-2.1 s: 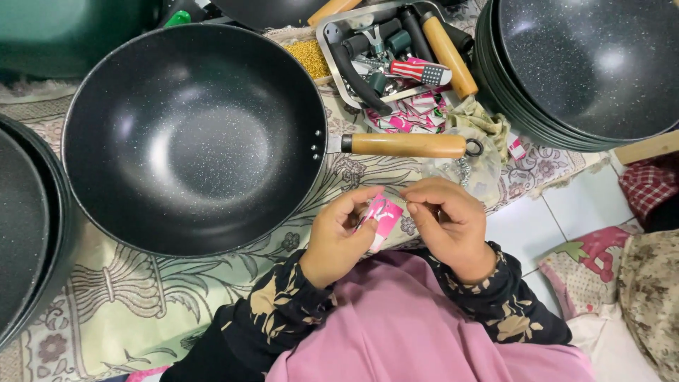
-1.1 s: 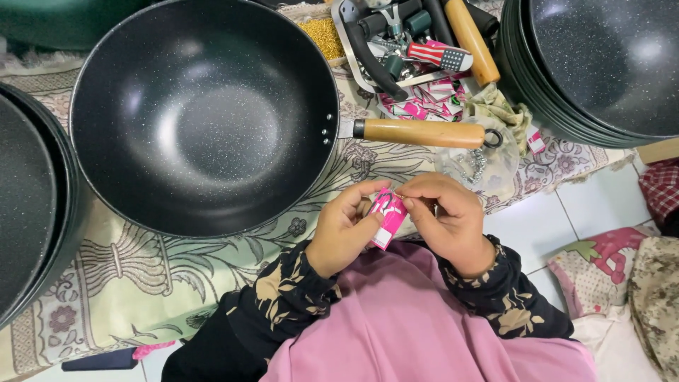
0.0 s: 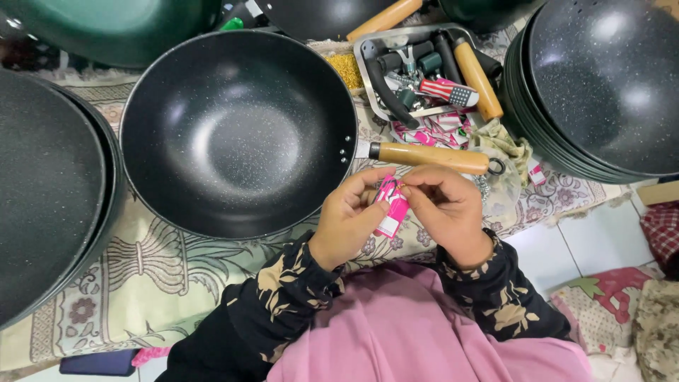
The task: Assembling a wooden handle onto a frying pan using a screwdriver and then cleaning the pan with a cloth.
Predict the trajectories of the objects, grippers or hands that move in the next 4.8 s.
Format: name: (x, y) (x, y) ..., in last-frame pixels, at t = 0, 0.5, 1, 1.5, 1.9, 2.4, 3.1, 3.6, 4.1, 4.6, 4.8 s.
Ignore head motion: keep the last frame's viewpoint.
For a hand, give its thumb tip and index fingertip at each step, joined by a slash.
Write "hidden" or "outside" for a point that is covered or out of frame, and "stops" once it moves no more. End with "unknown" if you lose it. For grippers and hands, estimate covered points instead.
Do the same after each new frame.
pink and white hang tag: (392, 207) (366, 141) (356, 129) (349, 130) (351, 129) (346, 128) (354, 139) (350, 145) (364, 154) (398, 197) (409, 197)
short gold ball chain: (401, 186) (392, 98) (393, 88) (360, 91) (361, 92) (354, 95) (362, 101) (370, 125) (377, 148) (409, 185) (402, 186)
left hand: (385, 205)/(392, 170) (361, 140)/(361, 85) (350, 131)/(348, 74) (343, 132)/(337, 76) (344, 129)/(338, 73) (341, 128)/(333, 73) (355, 123)/(355, 107) (358, 117)/(359, 108) (359, 142)/(365, 138) (391, 182)/(396, 180) (386, 181)/(393, 180)
right hand: (405, 189)/(407, 180) (403, 95)/(407, 83) (405, 81)/(407, 71) (369, 95)/(370, 87) (366, 93)/(364, 87) (361, 102)/(353, 96) (364, 107)/(365, 101) (363, 114)/(362, 109) (397, 154)/(391, 154) (424, 184)/(417, 170) (418, 189)/(409, 177)

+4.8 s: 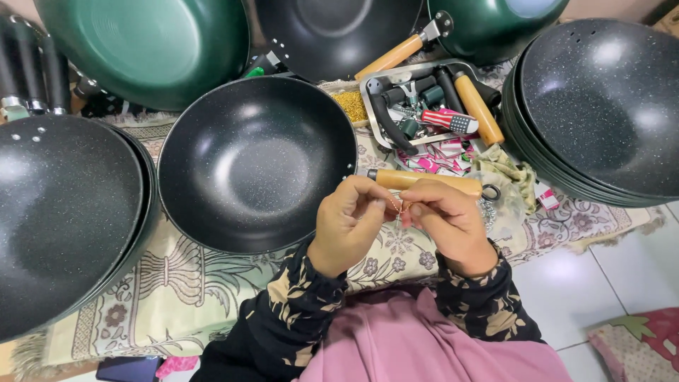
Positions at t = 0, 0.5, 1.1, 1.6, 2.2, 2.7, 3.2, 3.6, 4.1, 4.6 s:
pink and white hang tag: (404, 215) (384, 204) (380, 219) (400, 221) (415, 234) (444, 237) (456, 231) (466, 226) (509, 239) (488, 233)
short gold ball chain: (398, 205) (382, 199) (389, 214) (407, 209) (426, 229) (447, 228) (462, 222) (474, 216) (523, 217) (499, 208)
left hand: (381, 200)/(388, 199) (361, 188)/(361, 185) (357, 196)/(357, 194) (370, 204)/(365, 203) (407, 221)/(400, 205) (444, 229)/(449, 225) (456, 222)/(463, 223) (450, 217)/(462, 214) (503, 198)/(507, 198) (498, 193)/(504, 187)
right hand: (414, 208)/(404, 197) (408, 217)/(391, 211) (403, 224)/(399, 217) (450, 214)/(442, 204) (441, 236)/(446, 229) (444, 234)/(450, 223) (452, 227)/(452, 226) (479, 223)/(478, 220) (527, 214)/(528, 212) (503, 207)/(502, 205)

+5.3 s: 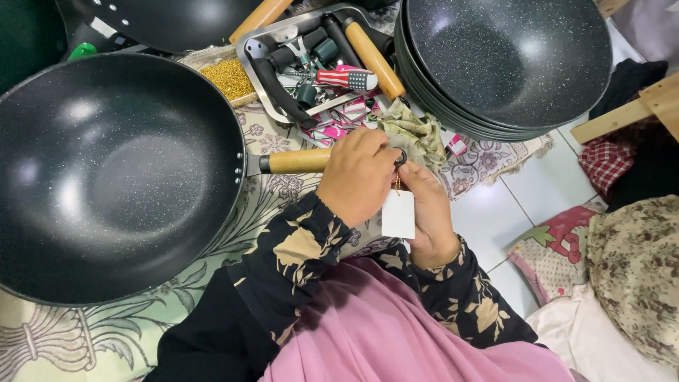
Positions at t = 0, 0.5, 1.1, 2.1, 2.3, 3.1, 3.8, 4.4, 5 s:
pink and white hang tag: (398, 214) (392, 217) (388, 215) (401, 196) (390, 191) hidden hidden hidden hidden
short gold ball chain: (398, 181) (396, 185) (397, 189) (413, 184) (413, 186) (415, 186) hidden hidden (401, 185)
left hand: (393, 164)/(398, 152) (398, 168)/(399, 162) (396, 167)/(395, 167) (400, 174)/(395, 177) (406, 178)/(401, 180) (400, 178)/(402, 179) (403, 182)/(404, 185) (400, 181)/(403, 181) (397, 176)/(396, 180)
right hand: (405, 168)/(396, 165) (404, 171)/(396, 166) (407, 178)/(399, 174) (410, 187)/(415, 177) (403, 184)/(405, 178) (406, 188)/(408, 184) (407, 178)/(404, 180) (405, 180)/(402, 184) (404, 183)/(399, 182)

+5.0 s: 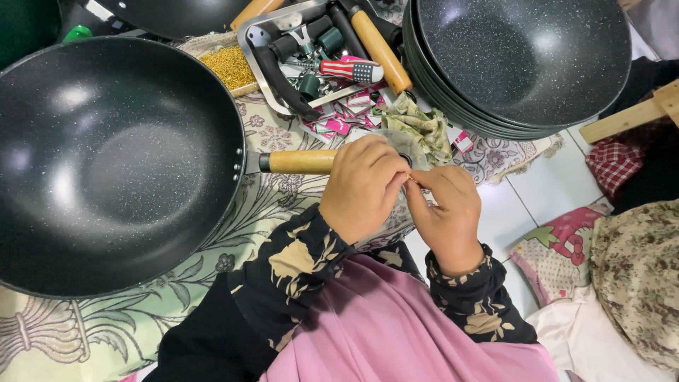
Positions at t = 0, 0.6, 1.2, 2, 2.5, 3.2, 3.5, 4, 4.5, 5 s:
short gold ball chain: (410, 178) (412, 178) (421, 175) stops
right hand: (412, 177)/(408, 175) (412, 179)/(412, 177) (425, 180)/(424, 181) (420, 175)/(426, 174) (418, 175)/(424, 177) stops

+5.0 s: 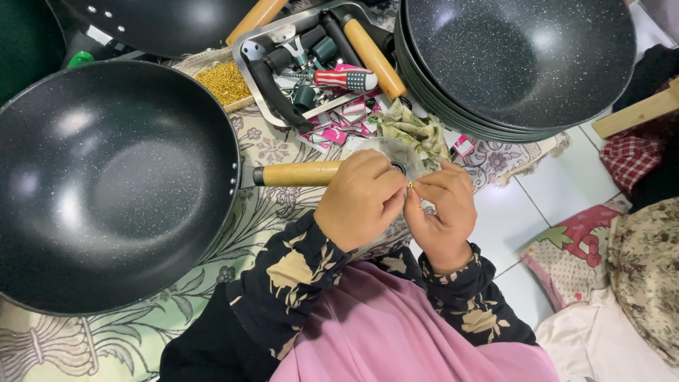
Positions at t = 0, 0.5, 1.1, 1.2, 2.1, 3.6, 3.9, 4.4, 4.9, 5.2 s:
short gold ball chain: (410, 185) (408, 189) (405, 190) (406, 189) (403, 200) stops
left hand: (405, 182)/(401, 186) (402, 185)/(398, 189) (401, 182)/(396, 185) (399, 181)/(396, 185) (396, 193)/(398, 192) (396, 201)/(394, 201) (399, 201)/(394, 202) (394, 200)/(392, 198) (395, 199)/(390, 200) (394, 201)/(388, 203)
right hand: (409, 182)/(412, 187) (407, 187)/(410, 190) (404, 188)/(404, 193) (405, 187)/(405, 192) (405, 204)/(407, 202) (402, 204)/(403, 200) (402, 204)/(403, 201) (400, 207)/(405, 202) stops

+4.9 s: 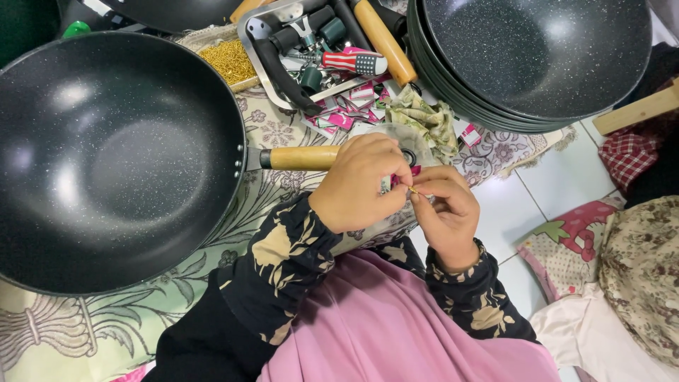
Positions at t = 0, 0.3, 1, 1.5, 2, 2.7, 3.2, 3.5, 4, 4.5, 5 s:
pink and white hang tag: (401, 180) (401, 180) (401, 198) (399, 204) (405, 214) (405, 215) (402, 213) (424, 189) (423, 172) (391, 147) (385, 147)
short gold ball chain: (412, 190) (411, 191) (414, 187) (410, 180) (410, 179) (405, 181) (403, 179) (411, 164) (407, 144) (404, 133) hidden
left hand: (407, 185)/(402, 186) (406, 188)/(400, 189) (406, 184)/(403, 185) (406, 181)/(406, 182) (389, 186)/(398, 185) (394, 212)/(402, 192) (386, 224)/(385, 178) (359, 181)/(367, 163) (356, 138)/(356, 119) (349, 133)/(357, 117) (341, 132)/(352, 118)
right hand: (410, 193)/(414, 191) (410, 196)/(413, 193) (410, 191)/(417, 187) (401, 191)/(424, 163) (412, 208)/(432, 179) (404, 216)/(426, 197) (412, 211)/(428, 197) (436, 181)/(454, 172) (432, 160)/(446, 152) (424, 149)/(432, 146) (401, 143)/(428, 142)

